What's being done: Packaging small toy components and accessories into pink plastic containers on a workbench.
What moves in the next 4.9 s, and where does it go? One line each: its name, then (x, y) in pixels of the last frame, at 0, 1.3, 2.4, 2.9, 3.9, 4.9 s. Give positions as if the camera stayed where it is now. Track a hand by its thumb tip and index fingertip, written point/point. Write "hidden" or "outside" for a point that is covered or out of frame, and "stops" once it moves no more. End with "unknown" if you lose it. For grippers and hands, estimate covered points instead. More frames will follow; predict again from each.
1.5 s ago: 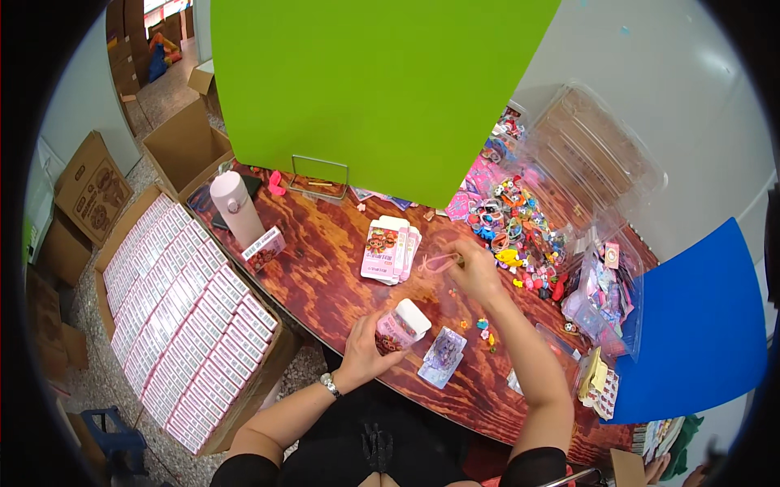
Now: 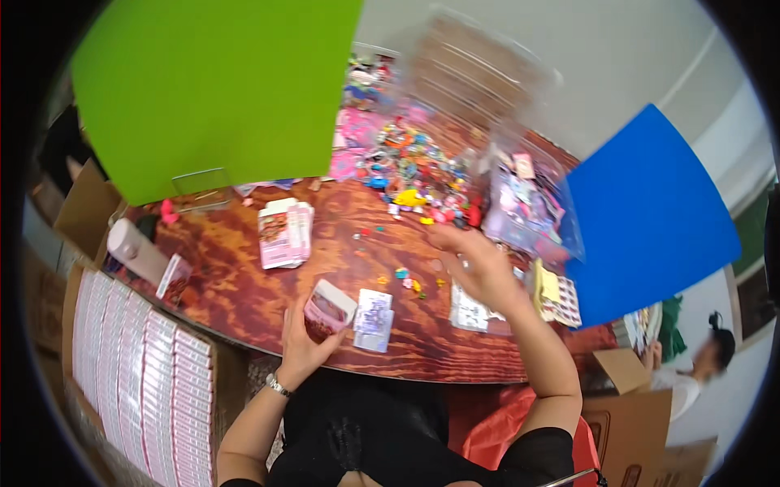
pink printed carton: (328, 309) (336, 313) (348, 315) (356, 319) (375, 313) (361, 317)
white cartoon sticker: hidden (475, 292) (494, 287) (487, 289) (450, 300) (367, 301)
left hand: (340, 329)/(309, 290) (350, 335)/(324, 295) (357, 338)/(333, 295) (363, 343)/(341, 299) (375, 335)/(355, 295) (371, 335)/(345, 295)
right hand: (443, 260)/(434, 234) (463, 296)/(475, 290) (489, 291)/(494, 280) (478, 295)/(481, 286) (442, 299)/(444, 295) (374, 311)/(371, 297)

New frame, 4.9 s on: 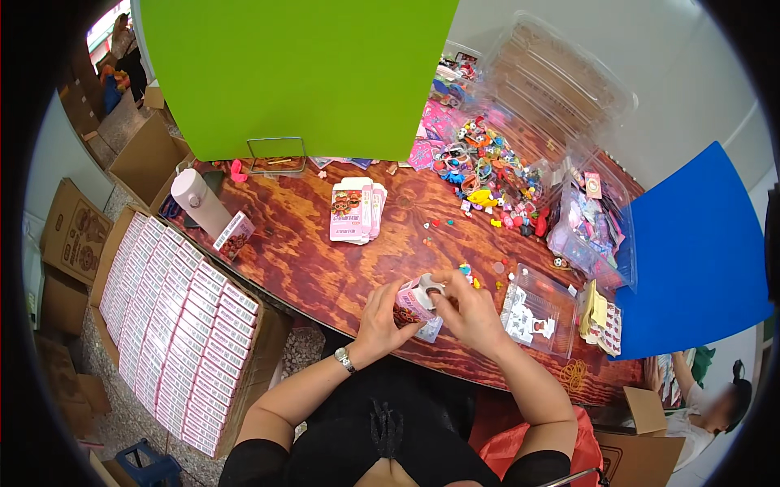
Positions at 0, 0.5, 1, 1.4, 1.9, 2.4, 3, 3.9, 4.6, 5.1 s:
pink printed carton: (416, 303) (412, 302) (403, 296) (403, 300) (399, 302) (397, 302) (400, 301) (240, 231) (239, 228) (236, 240)
pink printed carton: (349, 211) (349, 211) (349, 211) (349, 211) (349, 211) (349, 211) (349, 211) (349, 211) (348, 214) (356, 232)
left hand: (421, 323)/(404, 279) (418, 321)/(400, 277) (416, 318)/(388, 269) (413, 323)/(394, 283) (409, 321)/(380, 269) (405, 320)/(375, 265) (404, 313)/(371, 260) (249, 244)/(240, 212) (243, 245)/(233, 215) (301, 256)/(283, 232)
right hand: (432, 299)/(432, 285) (432, 303)/(427, 287) (424, 310)/(422, 296) (422, 303)/(420, 289) (413, 304)/(412, 289) (412, 303)/(403, 287) (406, 304)/(409, 269) (372, 317)/(370, 285) (353, 246)/(351, 217) (364, 274)/(359, 257)

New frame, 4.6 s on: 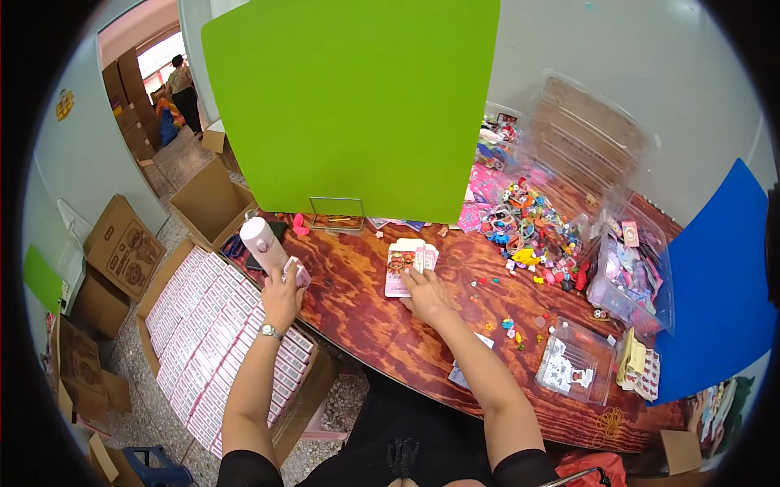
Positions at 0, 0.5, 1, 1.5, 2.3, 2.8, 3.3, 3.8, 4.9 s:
pink printed carton: (402, 270) (409, 286) (431, 327) (458, 351) (455, 354) (455, 358) (433, 367) (433, 350) (464, 357)
purple illustrated card: (472, 357) (472, 357) (472, 357) (472, 357) (472, 357) (472, 357) (472, 357) (477, 347) (534, 342)
left hand: (302, 291)/(295, 263) (358, 305)/(342, 282) (447, 350)/(425, 314) (453, 368)/(449, 333) (447, 369)/(442, 322) (450, 375)/(445, 327) (445, 384)/(431, 335) (439, 373)/(423, 334) (453, 376)/(447, 341)
right hand: (405, 300)/(404, 274) (414, 324)/(411, 308) (441, 386)/(435, 371) (457, 368)/(460, 348) (463, 360)/(462, 347) (459, 366)/(464, 347) (460, 361)/(468, 338) (482, 349)/(493, 333) (479, 370)/(476, 357)

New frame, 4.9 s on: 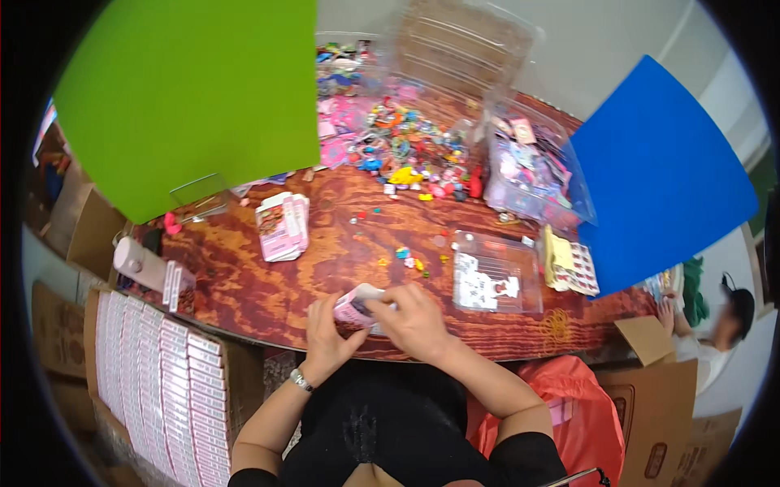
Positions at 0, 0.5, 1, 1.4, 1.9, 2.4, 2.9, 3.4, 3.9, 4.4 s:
pink printed carton: (357, 308) (348, 311) (347, 314) (350, 313) (371, 304) (340, 301) (324, 304) (330, 321) (325, 310) (337, 337)
white cartoon sticker: (506, 287) (497, 285) (494, 275) (494, 284) (416, 283) hidden hidden hidden hidden hidden
purple illustrated card: (369, 303) (352, 307) (354, 308) (356, 307) hidden hidden hidden hidden hidden hidden
yellow plastic toy: (405, 177) (405, 177) (405, 177) (405, 177) (405, 177) (405, 177) (405, 177) (392, 182) (390, 189) (356, 247)
left hand: (360, 329)/(337, 295) (356, 331)/(331, 295) (355, 334)/(331, 296) (359, 335)/(334, 296) (376, 324)/(351, 288) (353, 323)/(320, 284) (339, 323)/(303, 288) (343, 335)/(301, 298) (342, 331)/(303, 295) (351, 342)/(309, 308)
right hand: (381, 316)/(370, 304) (495, 283)/(499, 271) (492, 273)/(495, 267) (489, 288)/(496, 280) (418, 287)/(418, 271) (369, 263)/(363, 246) (409, 188)/(407, 179) (404, 185)/(402, 178) (400, 195)/(399, 184) (379, 252)/(371, 236)

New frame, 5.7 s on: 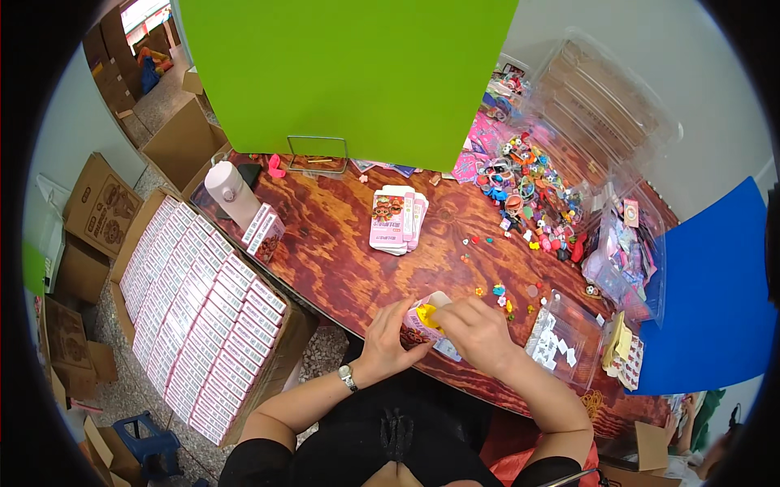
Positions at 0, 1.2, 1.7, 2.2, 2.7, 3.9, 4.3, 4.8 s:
pink printed carton: (423, 321) (423, 323) (419, 325) (419, 321) (405, 314) (278, 239) stops
pink printed carton: (390, 219) (390, 219) (390, 219) (390, 219) (390, 219) (380, 271) (397, 297) (418, 320)
left hand: (429, 340)/(413, 296) (431, 345)/(416, 305) (429, 340)/(413, 288) (424, 337)/(399, 284) (413, 335)/(390, 281) (387, 288)/(382, 268) (411, 322)/(386, 284) (417, 339)/(415, 307)
right hand: (443, 324)/(437, 312) (442, 322)/(441, 304) (435, 322)/(434, 309) (436, 326)/(434, 304) (419, 322)/(416, 297) (401, 333)/(390, 319) (413, 350)/(409, 341) (426, 335)/(429, 319)

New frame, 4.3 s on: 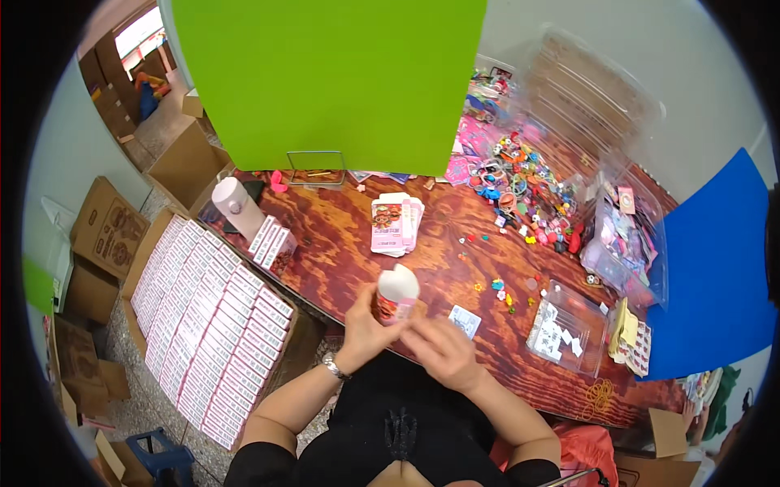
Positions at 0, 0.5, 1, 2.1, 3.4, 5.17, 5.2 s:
pink printed carton: (395, 296) (416, 316) (414, 318) (406, 324) (411, 316) (421, 310) (421, 308)
pale blue illustrated card: (462, 324) (462, 324) (462, 324) (462, 324) (422, 314) (425, 306) (425, 305)
left hand: (410, 319)/(384, 284) (417, 335)/(412, 303) (416, 334)/(403, 288) (426, 344)/(403, 287) (417, 334)/(403, 295) (422, 333)/(409, 291) (422, 333)/(409, 291)
right hand: (413, 345)/(407, 335) (423, 329)/(425, 313) (423, 321)/(424, 310) (434, 317)/(429, 302) (438, 329)/(432, 310) (530, 229)/(535, 221) (530, 228)/(534, 220)

